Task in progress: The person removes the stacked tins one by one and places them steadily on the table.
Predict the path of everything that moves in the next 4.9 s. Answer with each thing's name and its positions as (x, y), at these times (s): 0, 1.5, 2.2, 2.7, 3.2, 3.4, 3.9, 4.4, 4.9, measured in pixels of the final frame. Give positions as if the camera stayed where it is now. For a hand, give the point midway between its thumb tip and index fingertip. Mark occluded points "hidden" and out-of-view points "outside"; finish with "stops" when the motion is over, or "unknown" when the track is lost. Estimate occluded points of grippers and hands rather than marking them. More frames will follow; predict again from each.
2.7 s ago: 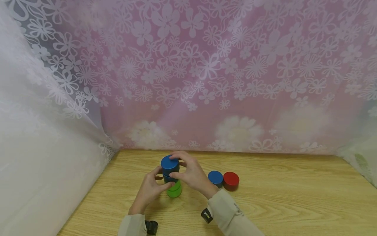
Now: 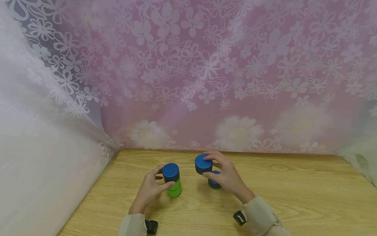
blue round tin: (204, 165) (221, 168) (230, 170) (236, 171) (241, 173) (243, 173) (246, 177) (249, 178) (250, 182)
right hand: (206, 167) (224, 171) (233, 173) (239, 174) (244, 177) (246, 177) (250, 181) (252, 183) (254, 185)

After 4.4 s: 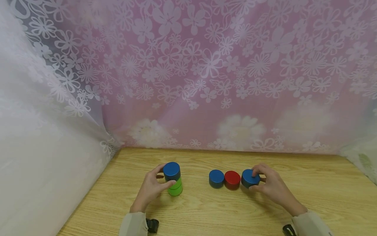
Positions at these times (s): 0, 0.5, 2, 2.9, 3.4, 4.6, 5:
right hand: (254, 183) (255, 185) (246, 166) (228, 164) (218, 164) (198, 166) (192, 166)

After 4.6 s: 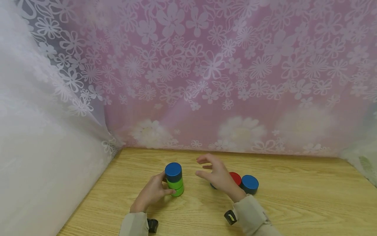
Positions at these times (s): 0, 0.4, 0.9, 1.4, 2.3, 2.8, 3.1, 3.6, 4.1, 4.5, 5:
blue round tin: (174, 172) (174, 172) (174, 172) (174, 172) (174, 172) (174, 172) (175, 171) (181, 170) (187, 171) (193, 171) (198, 171)
right hand: (199, 166) (193, 167) (188, 169) (183, 170) (177, 171) (175, 171) (176, 172) (182, 172) (188, 172) (194, 173) (200, 172)

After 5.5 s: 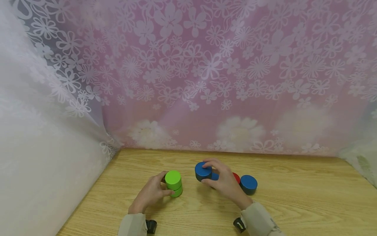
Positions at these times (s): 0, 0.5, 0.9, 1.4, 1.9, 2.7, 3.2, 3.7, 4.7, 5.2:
blue round tin: (203, 172) (211, 171) (216, 170) (223, 170) (230, 171) (240, 172) (245, 172) (250, 174) (262, 177) (267, 180)
right hand: (205, 173) (212, 173) (217, 173) (224, 173) (231, 173) (241, 174) (245, 174) (250, 176) (263, 181) (269, 184)

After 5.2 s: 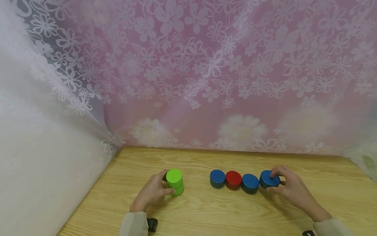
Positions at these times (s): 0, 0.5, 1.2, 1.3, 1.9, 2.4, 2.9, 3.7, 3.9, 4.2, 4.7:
blue round tin: (269, 180) (270, 185) (268, 188) stops
right hand: (271, 184) (272, 188) (267, 181) (265, 176) (237, 168) (220, 171) (209, 171) (193, 174) (191, 175) (187, 175) (183, 176)

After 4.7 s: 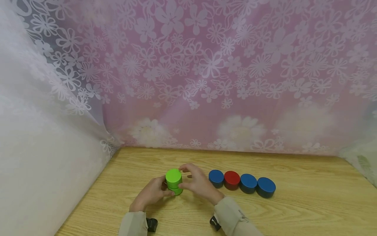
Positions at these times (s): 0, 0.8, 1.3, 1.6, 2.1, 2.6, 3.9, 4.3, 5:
green round tin: (174, 178) (174, 178) (175, 178) (179, 176) (185, 177) (193, 177) (215, 173) (221, 173) (233, 173)
right hand: (182, 176) (178, 176) (178, 177) (181, 176) (187, 178) (195, 177) (216, 174) (222, 174) (235, 174)

